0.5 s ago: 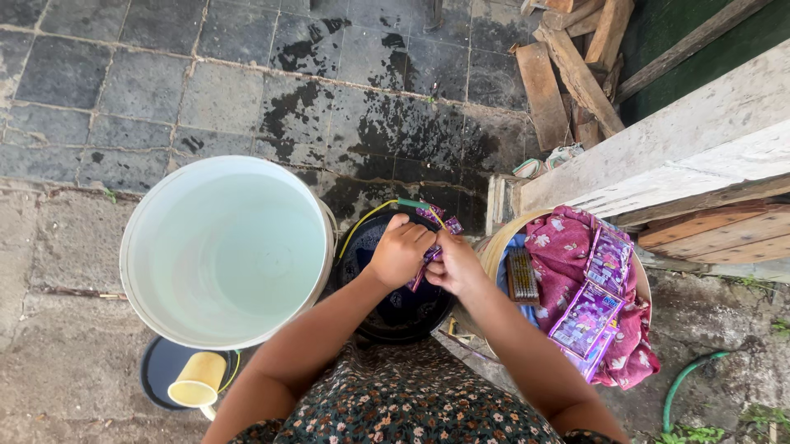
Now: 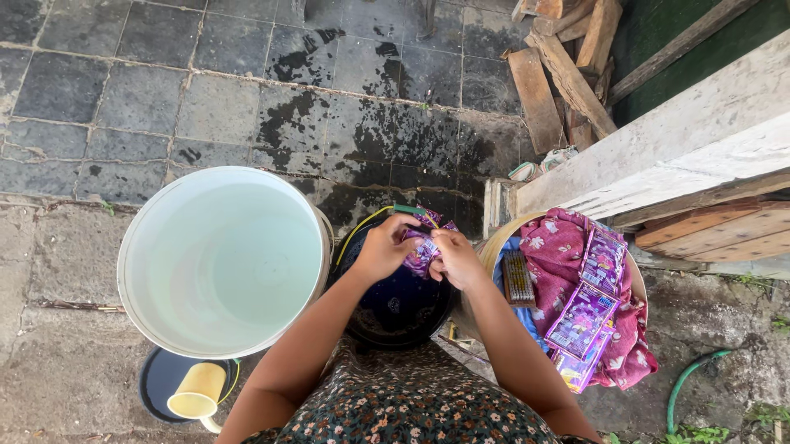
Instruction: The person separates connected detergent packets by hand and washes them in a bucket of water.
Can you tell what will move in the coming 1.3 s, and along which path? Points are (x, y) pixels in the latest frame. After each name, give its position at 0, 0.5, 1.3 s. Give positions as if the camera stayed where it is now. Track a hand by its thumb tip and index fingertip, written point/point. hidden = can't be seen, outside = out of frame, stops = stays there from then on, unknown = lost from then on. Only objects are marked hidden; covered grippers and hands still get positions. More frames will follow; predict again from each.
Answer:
purple detergent packet: (421, 253) (409, 252) (508, 232)
left hand: (419, 244)/(415, 232) (403, 267)/(402, 254) (406, 249)/(424, 239)
right hand: (436, 236)/(431, 240) (407, 258)/(403, 258) (500, 252)/(513, 252)

